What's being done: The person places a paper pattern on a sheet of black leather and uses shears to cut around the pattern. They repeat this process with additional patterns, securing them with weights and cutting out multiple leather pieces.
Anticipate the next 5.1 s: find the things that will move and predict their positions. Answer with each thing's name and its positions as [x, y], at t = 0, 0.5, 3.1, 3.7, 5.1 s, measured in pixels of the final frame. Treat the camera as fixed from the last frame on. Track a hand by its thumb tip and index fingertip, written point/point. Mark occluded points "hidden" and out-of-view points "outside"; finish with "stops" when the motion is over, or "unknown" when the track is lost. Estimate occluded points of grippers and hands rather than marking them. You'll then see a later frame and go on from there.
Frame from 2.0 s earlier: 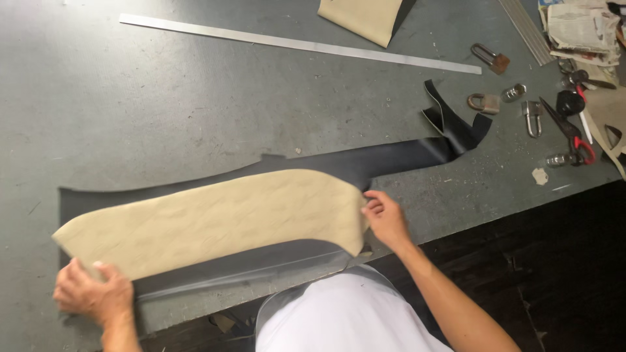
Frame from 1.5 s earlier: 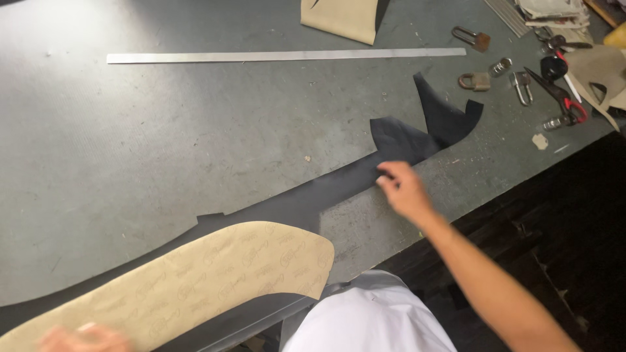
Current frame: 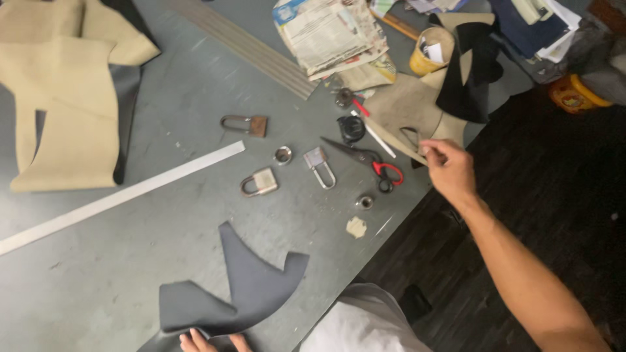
large black leather sheet: [176, 337] [185, 314] outside outside outside
small beige leaf-shaped pattern: hidden hidden [453, 152] [291, 240] [297, 181]
small curled black and beige pattern piece: hidden hidden hidden [302, 242] [299, 170]
left hand: [217, 319]/[194, 321] [236, 298]/[215, 303] unknown
right hand: [423, 147]/[421, 140] [463, 43]/[473, 32] [469, 144]/[465, 140] [301, 233]/[296, 223] [299, 187]/[297, 182]

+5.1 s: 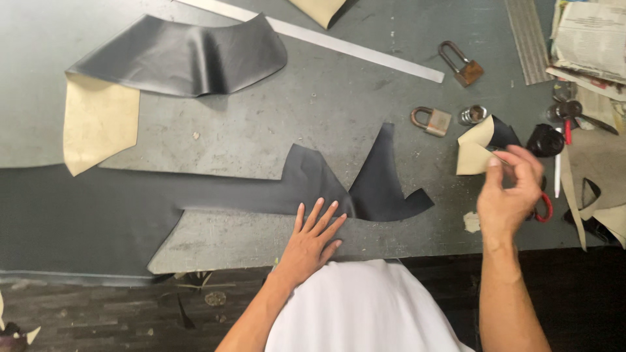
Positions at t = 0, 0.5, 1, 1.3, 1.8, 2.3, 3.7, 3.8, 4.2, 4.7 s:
small beige leaf-shaped pattern: [494, 152] [298, 188] [313, 205] [302, 198] [296, 199] [296, 194] [342, 194] [334, 196] [349, 202] [348, 201]
left hand: [343, 246]/[346, 216] [283, 215]/[273, 198] [314, 216]/[308, 200] [276, 199]/[273, 195] [266, 204]/[257, 187] [265, 198]/[257, 187] [303, 212]/[298, 188] [294, 213]/[290, 190] [306, 221]/[308, 198] [312, 223]/[316, 200]
right hand: [490, 158]/[494, 152] [334, 209]/[327, 203] [329, 201]/[323, 194] [338, 194]/[338, 188] [335, 202]/[339, 197] [351, 195]/[358, 186] [364, 235]/[369, 205] [357, 239]/[361, 208] [367, 248]/[373, 215] [364, 247]/[372, 214]

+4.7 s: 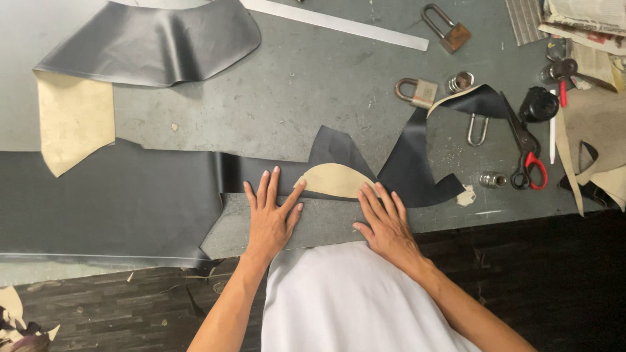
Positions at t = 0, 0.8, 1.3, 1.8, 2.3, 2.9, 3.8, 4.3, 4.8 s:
chrome socket weight: [492, 179] [492, 179] [492, 179] [489, 178] [347, 175] stops
red and black shears: [525, 146] [525, 146] [525, 146] [525, 146] [525, 146] [522, 139] [446, 245] [415, 231] [417, 230]
left hand: [301, 206]/[303, 182] [303, 203]/[301, 177] [318, 215]/[319, 190] [331, 215]/[331, 188] [331, 212]/[330, 187] [350, 196]/[330, 170] [367, 187]/[337, 163] [371, 190]/[336, 164] [372, 191]/[336, 164]
right hand: [357, 226]/[362, 193] [374, 220]/[383, 188] [394, 210]/[398, 179] [485, 186]/[493, 165] [354, 186]/[348, 165] [510, 167]/[522, 146] [466, 289]/[452, 263] [424, 276]/[420, 255] [425, 274]/[427, 259]

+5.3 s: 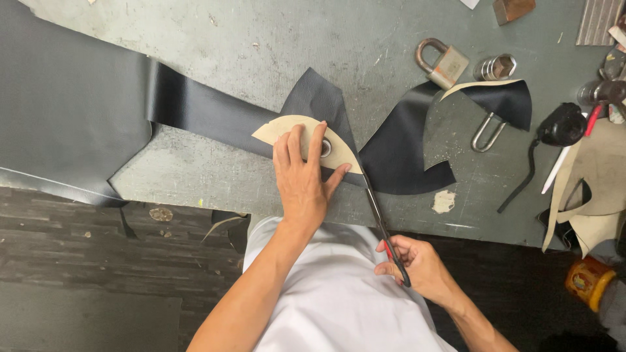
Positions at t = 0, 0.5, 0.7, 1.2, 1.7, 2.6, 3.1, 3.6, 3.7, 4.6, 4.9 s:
red and black shears: [381, 223] [381, 221] [381, 219] [382, 210] [385, 200] [386, 178] [382, 167] [375, 154] [375, 154] [374, 125] [368, 117]
left hand: [347, 168]/[321, 125] [347, 167]/[316, 135] [347, 167]/[316, 138] [348, 168]/[314, 138] [348, 168]/[313, 136] [347, 169]/[299, 128] [348, 169]/[302, 127] [348, 170]/[300, 128] [348, 170]/[299, 128] [350, 170]/[285, 132] [350, 170]/[284, 132]
right hand: [374, 271]/[378, 253] [373, 266]/[380, 248] [373, 262]/[381, 248] [374, 255]/[385, 240] [382, 244]/[391, 229] [393, 223]/[403, 206] [397, 211]/[403, 192] [396, 198]/[404, 181] [396, 197]/[404, 180] [403, 162]/[411, 140] [400, 151]/[405, 128]

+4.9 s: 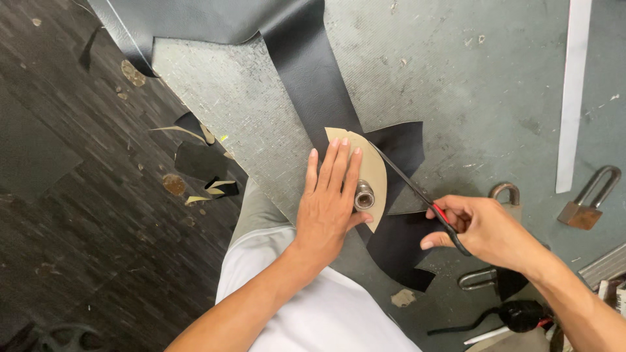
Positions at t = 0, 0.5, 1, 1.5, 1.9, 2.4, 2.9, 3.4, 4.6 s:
red and black shears: [423, 197] [423, 183] [432, 171] [437, 165] [439, 158] [438, 137] [416, 181] [409, 183] [416, 145]
right hand: [420, 241]/[434, 225] [427, 229]/[444, 211] [441, 218]/[463, 195] [458, 210]/[476, 185] [461, 202]/[463, 178] [476, 176]/[462, 151] [427, 224]/[430, 210] [416, 229]/[424, 217] [439, 190]/[439, 158]

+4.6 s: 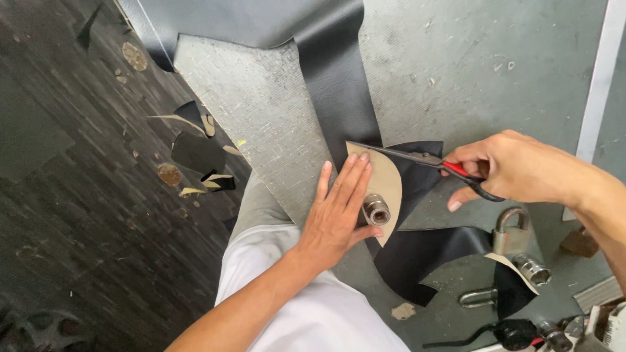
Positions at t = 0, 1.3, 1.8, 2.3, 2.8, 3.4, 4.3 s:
large black leather sheet: [230, 20] [230, 20] outside outside outside outside outside
small beige leaf-shaped pattern: [379, 189] [379, 189] [379, 189] [379, 189] [379, 189] [379, 189] [349, 160]
red and black shears: [430, 162] [433, 161] [385, 250] [358, 206] [345, 292] [268, 326] [334, 291]
small angular black leather offcut: [419, 171] [419, 171] [419, 171] [419, 171] [419, 171] [409, 180] hidden
leaf-shaped black leather piece: hidden hidden hidden [336, 180] [336, 180] [336, 180] [339, 149]
left hand: [379, 236]/[369, 165] [380, 236]/[374, 164] [354, 112]/[377, 93] [360, 112]/[366, 106] [384, 47]/[410, 32] [384, 185]/[396, 185] [338, 155]/[354, 145]
right hand: [450, 211]/[451, 177] [439, 218]/[448, 182] [365, 297]/[368, 278] [319, 240]/[322, 228] [321, 304]/[310, 294] [283, 319]/[268, 312] [298, 292]/[305, 289]

